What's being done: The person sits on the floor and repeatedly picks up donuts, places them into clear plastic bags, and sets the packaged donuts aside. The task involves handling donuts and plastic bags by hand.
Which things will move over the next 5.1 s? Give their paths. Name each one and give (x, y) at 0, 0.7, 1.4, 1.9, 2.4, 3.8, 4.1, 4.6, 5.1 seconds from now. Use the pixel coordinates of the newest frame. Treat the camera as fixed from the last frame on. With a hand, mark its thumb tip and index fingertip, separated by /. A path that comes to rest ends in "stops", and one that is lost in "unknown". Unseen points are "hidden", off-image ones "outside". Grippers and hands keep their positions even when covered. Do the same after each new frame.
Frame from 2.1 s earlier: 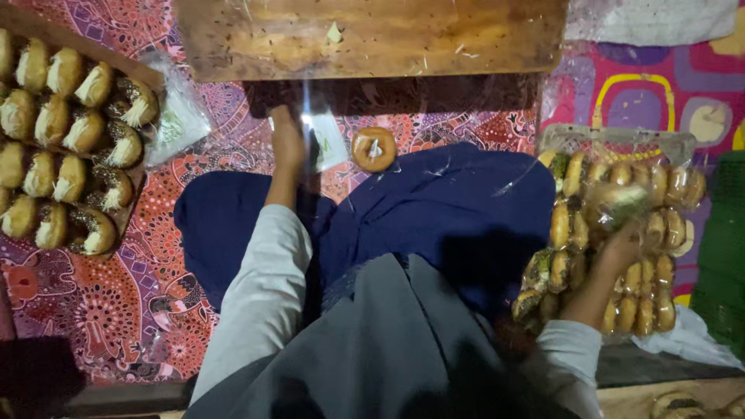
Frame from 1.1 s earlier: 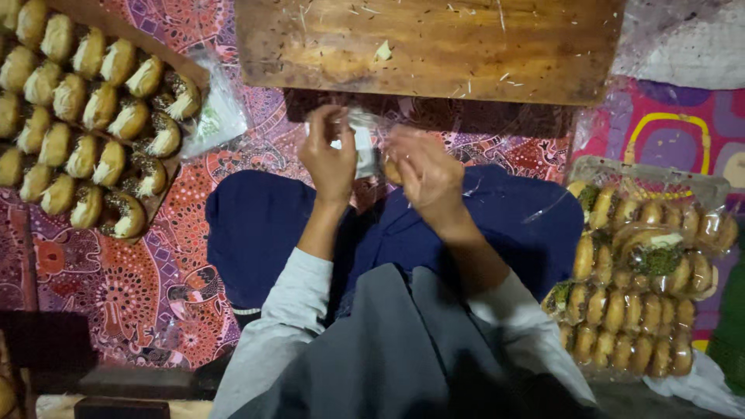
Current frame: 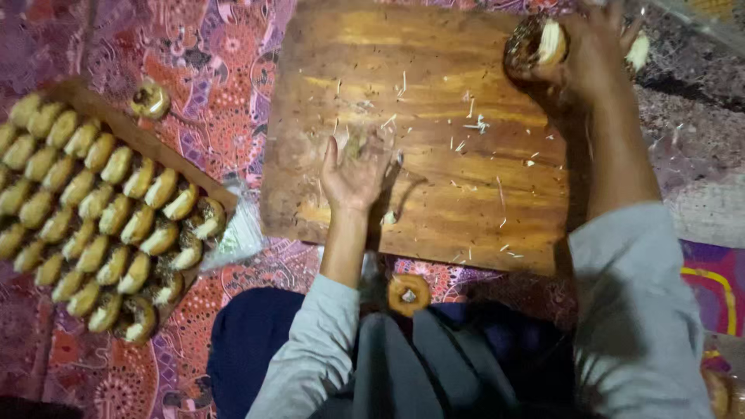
clear plastic bag with green logo: (359, 149) (391, 205) (286, 327) (252, 395) (256, 384) (289, 351) (297, 346) (410, 283) (420, 294)
chocolate and cheese donut: (537, 47) (387, 221) (277, 346) (244, 413) (249, 400) (287, 354) (295, 348) (411, 285) (420, 295)
clear plastic bag with green logo: (337, 282) (337, 282) (337, 282) (337, 282) (337, 282) (337, 282) (337, 282) (360, 258) (336, 282)
left hand: (333, 141)/(355, 133) (398, 244)/(371, 203) (301, 361)/(300, 354) (246, 373)/(249, 361) (228, 379)/(234, 369) (259, 372)/(265, 382) (276, 368)/(275, 380) (346, 244)/(347, 231) (336, 278)/(314, 251)
right hand: (530, 78)/(554, 16) (394, 239)/(421, 199) (306, 352)/(304, 307) (234, 402)/(224, 391) (330, 310)/(321, 296) (326, 341)/(327, 347) (334, 337)/(334, 330) (430, 272)/(442, 257) (352, 273)/(351, 265)

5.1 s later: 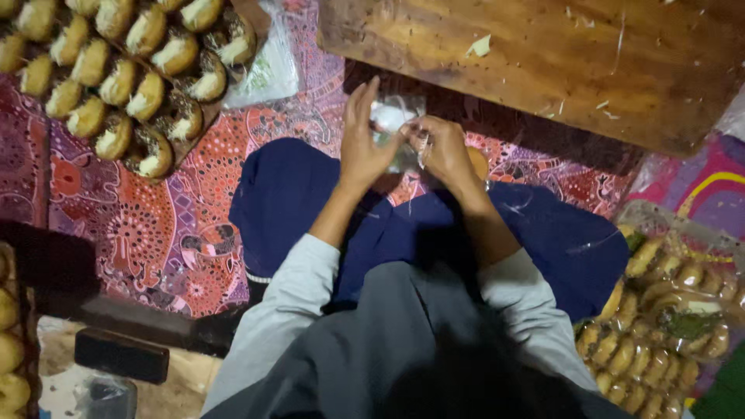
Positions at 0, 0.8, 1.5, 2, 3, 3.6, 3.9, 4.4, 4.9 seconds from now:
clear plastic bag with green logo: (396, 130) (505, 105) outside (484, 6) (519, 102) (382, 186) (335, 238) (348, 227) (345, 237)
chocolate and cheese donut: hidden hidden outside (586, 39) (561, 114) (386, 236) (309, 303) (320, 280) (326, 277)
left hand: (395, 128)/(375, 86) (506, 63)/(501, 48) outside (446, 3)/outside (531, 174)/(469, 108) (390, 226)/(393, 217) (304, 224)/(312, 220) (318, 233)/(324, 226) (326, 228)/(330, 219)
right hand: (408, 130)/(406, 121) (495, 141)/(499, 116) outside (516, 101)/(593, 16) (510, 135)/(596, 72) (400, 211)/(403, 165) (329, 251)/(326, 244) (372, 148)/(380, 170) (349, 205)/(334, 187)

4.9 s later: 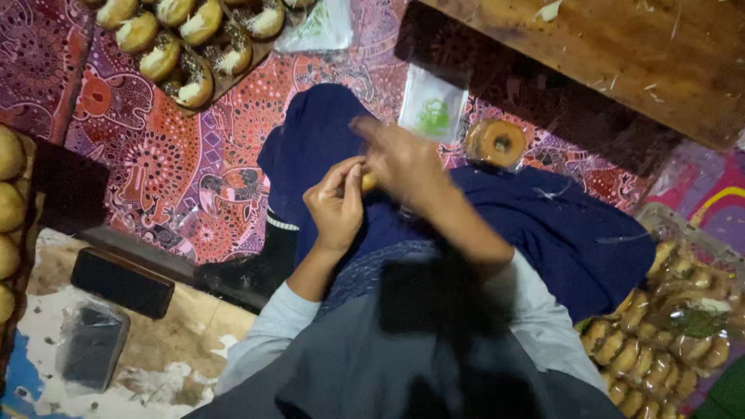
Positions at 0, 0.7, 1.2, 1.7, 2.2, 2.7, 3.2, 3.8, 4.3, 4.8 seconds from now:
clear plastic bag with green logo: (499, 143) (499, 143) (499, 143) (504, 143) (508, 143) (571, 157) (617, 176) outside outside outside
chocolate and cheese donut: (501, 143) (501, 143) (501, 143) (504, 144) (508, 146) (570, 161) (626, 172) outside outside outside
clear plastic bag with green logo: (368, 182) (357, 183) (342, 171) (502, 135) (522, 130) (592, 146) (616, 194) outside outside outside
chocolate and cheese donut: (368, 182) (357, 183) (342, 171) (502, 135) (522, 130) (592, 146) (616, 194) outside outside outside
left hand: (353, 165)/(358, 158) (315, 158)/(334, 155) (315, 177)/(313, 192) (459, 136)/(452, 139) (498, 128)/(488, 119) (554, 192)/(571, 137) (598, 201)/(603, 143) (507, 124)/(506, 102) (427, 83)/(429, 76) (433, 94)/(432, 92)
right hand: (378, 146)/(368, 122) (372, 159)/(359, 158) (369, 164)/(381, 175) (513, 137)/(513, 132) (537, 121)/(536, 118) (598, 150)/(561, 131) (607, 188)/(607, 164) outside (742, 263)/outside (567, 163)/(572, 154)

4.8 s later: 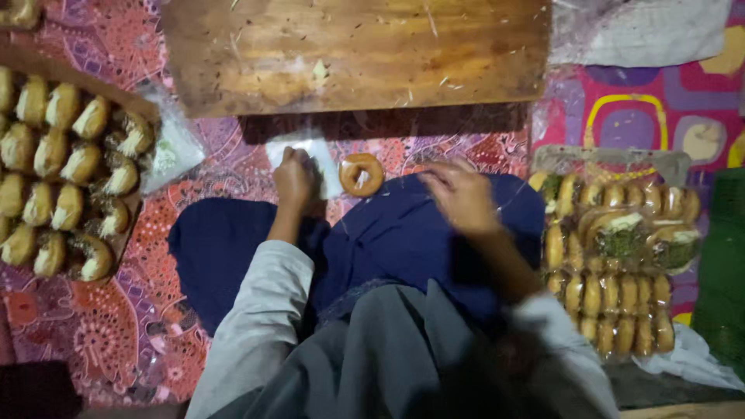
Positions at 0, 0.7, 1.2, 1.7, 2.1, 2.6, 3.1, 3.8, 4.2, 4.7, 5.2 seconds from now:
clear plastic bag with green logo: (307, 165) (359, 114) (398, 129) (466, 84) (425, 50) (356, 4) (379, 13) (326, 103) (236, 241) (230, 272) (247, 234)
chocolate and cheese donut: hidden hidden outside outside outside outside (392, 14) (310, 109) (217, 254) (211, 290) (226, 245)
left hand: (307, 159)/(306, 157) (328, 112)/(320, 97) (392, 127)/(390, 119) (455, 110)/(456, 100) (402, 13)/outside outside outside (370, 164)/(364, 143) (214, 246)/(216, 237) (214, 251)/(215, 243) (222, 261)/(222, 248)
right hand: (428, 177)/(431, 166) (371, 132)/(392, 83) (412, 131)/(410, 117) (453, 108)/(457, 70) (456, 64)/(451, 45) outside (389, 62)/(423, 5) (353, 119)/(345, 75) (253, 227)/(250, 207) (207, 261)/(184, 252) (292, 247)/(278, 213)

